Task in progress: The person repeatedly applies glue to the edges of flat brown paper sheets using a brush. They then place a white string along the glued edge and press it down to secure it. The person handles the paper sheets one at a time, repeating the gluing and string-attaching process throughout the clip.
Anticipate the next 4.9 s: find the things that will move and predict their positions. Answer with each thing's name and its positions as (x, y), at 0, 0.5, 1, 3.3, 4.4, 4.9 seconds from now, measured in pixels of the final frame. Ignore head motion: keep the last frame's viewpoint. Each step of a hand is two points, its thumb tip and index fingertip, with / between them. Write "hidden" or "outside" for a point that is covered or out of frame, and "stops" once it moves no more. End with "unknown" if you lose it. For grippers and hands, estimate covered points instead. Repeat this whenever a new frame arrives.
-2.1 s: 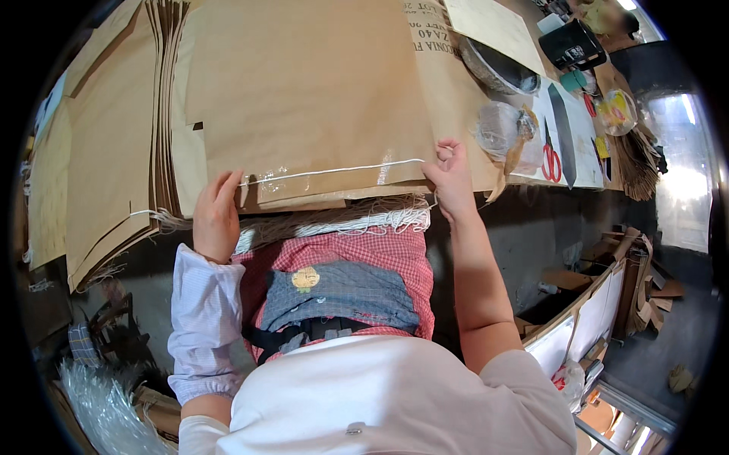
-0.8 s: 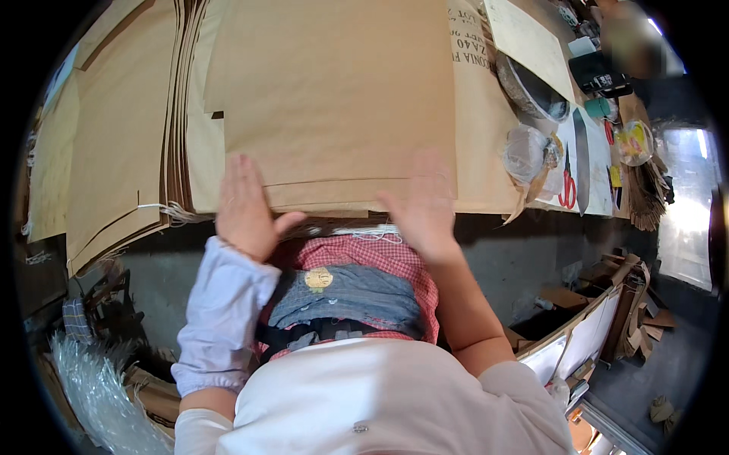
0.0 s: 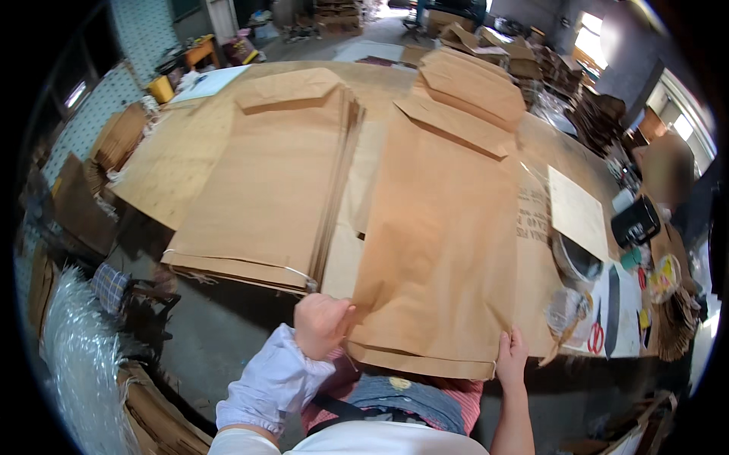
wooden-handled glue brush: (572, 326) (572, 326) (572, 326) (570, 316) (603, 254) (479, 314)
brown paper bag: (439, 239) (272, 183) (274, 186) (310, 157) stops
left hand: (346, 307)/(342, 307) (174, 228)/(174, 234) (229, 265)/(236, 258) (378, 342)/(384, 323) (356, 354)/(356, 354) (354, 357)/(355, 353)
right hand: (499, 334)/(501, 327) (318, 251)/(317, 235) (419, 317)/(413, 312) (547, 336)/(557, 310) (603, 239)/(606, 253) (478, 314)/(483, 301)

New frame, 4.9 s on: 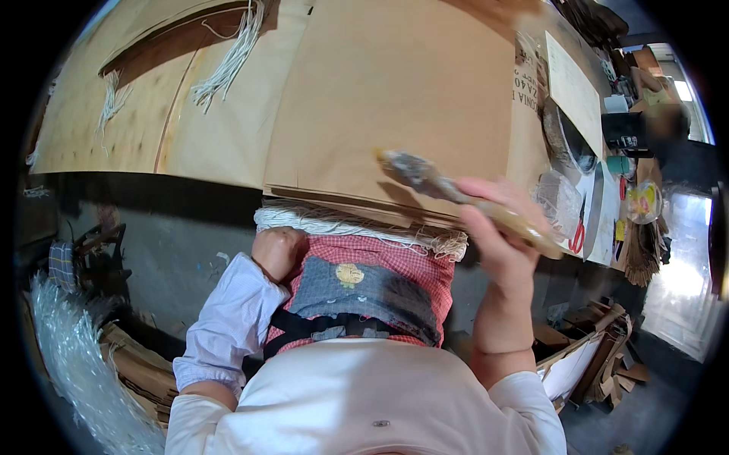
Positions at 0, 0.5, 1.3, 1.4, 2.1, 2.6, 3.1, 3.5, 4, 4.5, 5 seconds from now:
wooden-handled glue brush: (467, 200) (389, 197) (503, 191) (511, 189) (560, 227) stops
brown paper bag: (393, 97) (393, 97) (399, 123) (400, 118) (444, 125) (444, 125) (444, 125) (424, 116) (410, 111) (421, 110) (428, 81)
white string: hidden hidden hidden hidden (331, 343) (426, 211) (408, 180) (413, 185) (461, 204) (500, 222) (451, 194)
left hand: (299, 245)/(300, 240) (287, 249)/(287, 245) (309, 224)/(308, 215) (305, 220)/(306, 216) (264, 359)/(246, 357) (217, 185)/(218, 184) (268, 151)/(264, 142) (299, 187)/(321, 169) (307, 158)/(298, 157) (373, 219)/(364, 153) (291, 165)/(268, 126)
right hand: (468, 204)/(476, 183) (387, 192)/(394, 175) (494, 182)/(502, 188) (510, 180)/(512, 184) (394, 326)/(385, 319) (526, 243)/(522, 235) (487, 209)/(496, 208) (482, 205)/(497, 201) (472, 187)/(479, 192) (395, 204)/(423, 167) (495, 206)/(500, 191)

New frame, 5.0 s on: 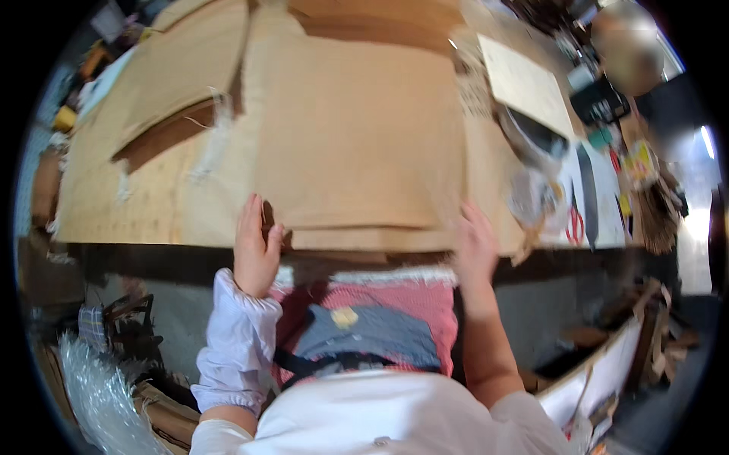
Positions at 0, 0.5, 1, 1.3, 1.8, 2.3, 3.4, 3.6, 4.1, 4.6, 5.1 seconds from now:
wooden-handled glue brush: (538, 225) (538, 225) (538, 225) (542, 218) (523, 242) (357, 223) (462, 202) (463, 203) (538, 215) stops
brown paper bag: (362, 131) (241, 133) (174, 152) stops
brown paper bag: hidden (354, 164) (354, 164) (354, 164) (354, 164) (354, 164) (362, 169) (365, 167) (373, 167) stops
white string: (414, 223) (342, 210) (227, 227) stops
white string: hidden hidden hidden hidden hidden hidden hidden hidden hidden (351, 307) (377, 214)
left hand: (277, 226)/(253, 198) (152, 247)/(159, 255) (129, 241)/(124, 241) (300, 293)/(301, 289) (310, 310)/(312, 302) (282, 305)/(279, 299) (290, 259)/(287, 258) (289, 260)/(285, 261) (283, 285)/(279, 291) (207, 287)/(203, 294) (273, 213)/(268, 205)
right hand: (467, 223)/(470, 208) (360, 207)/(362, 186) (321, 294)/(310, 274) (545, 232)/(544, 205) (526, 230)/(530, 230) (368, 204)/(366, 207) (450, 186)/(452, 201) (454, 189)/(464, 204) (542, 210)/(542, 196) (468, 300)/(463, 294) (461, 222)/(467, 217)

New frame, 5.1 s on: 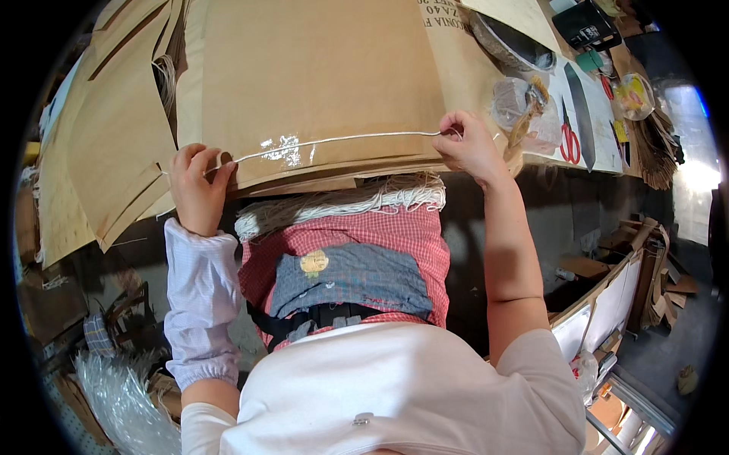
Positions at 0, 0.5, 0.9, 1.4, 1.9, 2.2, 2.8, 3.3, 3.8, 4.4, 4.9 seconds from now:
wooden-handled glue brush: (523, 123) (523, 123) (523, 123) (523, 123) (523, 123) (523, 123) (523, 123) (523, 123) (571, 100) (556, 52) (546, 43)
brown paper bag: (319, 80) (320, 83) (300, 85) (293, 81) (307, 64) (289, 34) (103, 110) (109, 143) (115, 124) stops
white string: (336, 138) (341, 141) (328, 146) (476, 145) (484, 146) (390, 136) (221, 150) (164, 194) stops
left hand: (223, 161)/(216, 154) (226, 171)/(229, 161) (236, 187)/(247, 164) (232, 158)/(224, 146) (254, 184)/(212, 148) (226, 167)/(197, 147) (84, 234)/(91, 238) (119, 218)/(110, 218) (274, 192)/(268, 179) (280, 235)/(277, 225) (273, 240)/(272, 236)
right hand: (438, 137)/(444, 131) (434, 152)/(457, 146) (423, 148)/(427, 136) (413, 122)/(419, 101) (420, 141)/(449, 117) (445, 137)/(451, 118) (232, 132)/(224, 116) (368, 193)/(360, 187) (562, 93)/(561, 92) (551, 41)/(549, 53) (554, 36)/(550, 38)

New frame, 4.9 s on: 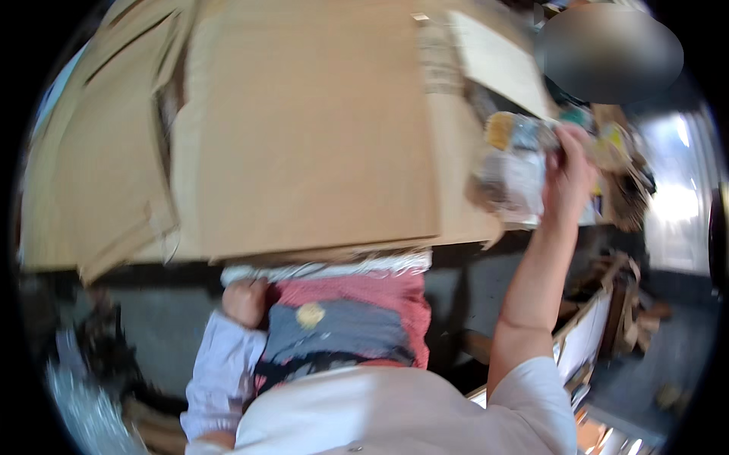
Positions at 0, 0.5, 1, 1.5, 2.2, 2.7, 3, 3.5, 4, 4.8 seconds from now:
wooden-handled glue brush: (549, 138) (290, 241) (354, 218) (458, 199) (523, 217) stops
brown paper bag: (319, 131) (319, 131) (316, 148) (324, 150) (340, 157) (340, 157) (340, 157) (340, 157) (321, 150) (329, 139)
white string: hidden hidden hidden hidden (290, 342) (310, 331) (355, 227) (346, 219) (332, 220) (453, 233)
left hand: (267, 289)/(266, 285) (250, 309)/(248, 304) (262, 276)/(256, 275) (254, 276)/(249, 275) (206, 349)/(203, 348) (217, 335)/(218, 330) (217, 232)/(218, 225) (227, 215)/(224, 212) (252, 252)/(254, 229) (276, 251)/(230, 199)
right hand: (558, 132)/(554, 132) (290, 240)/(281, 226) (345, 220)/(347, 210) (469, 186)/(467, 186) (385, 333)/(372, 321) (381, 331)/(372, 329) (454, 223)/(450, 219) (431, 220)/(442, 212) (419, 218)/(420, 216) (378, 229)/(419, 186)

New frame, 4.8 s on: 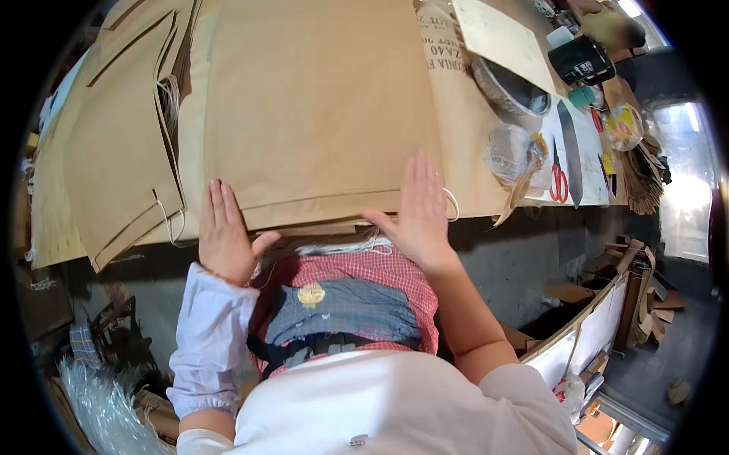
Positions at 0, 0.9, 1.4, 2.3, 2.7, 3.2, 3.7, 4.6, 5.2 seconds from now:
wooden-handled glue brush: (524, 180) (524, 180) (524, 180) (572, 108) (552, 94) (501, 126) (281, 205) (451, 170) (519, 180)
brown paper bag: (319, 114) (228, 84) (123, 139) (122, 113) stops
brown paper bag: hidden (321, 76) (321, 76) (321, 76) (321, 76) (321, 76) (311, 115) (321, 124) (336, 127)
white string: (453, 202) (352, 198) (168, 221) stops
white string: hidden hidden hidden hidden hidden (308, 258) (200, 268) (247, 290) (295, 310)
left hand: (275, 232)/(226, 182) (152, 244)/(157, 250) (86, 252)/(82, 257) (286, 229)/(275, 218) (273, 261)/(270, 251) (274, 278)/(276, 273) (250, 262)/(249, 255) (247, 257)/(246, 257) (248, 338)/(248, 331)
right hand: (377, 204)/(416, 157) (381, 177)/(377, 162) (187, 238)/(182, 228) (562, 99)/(560, 106) (544, 83)/(544, 97) (522, 119)/(520, 117) (281, 206)/(280, 196) (451, 151)/(448, 161) (355, 295)/(341, 281)

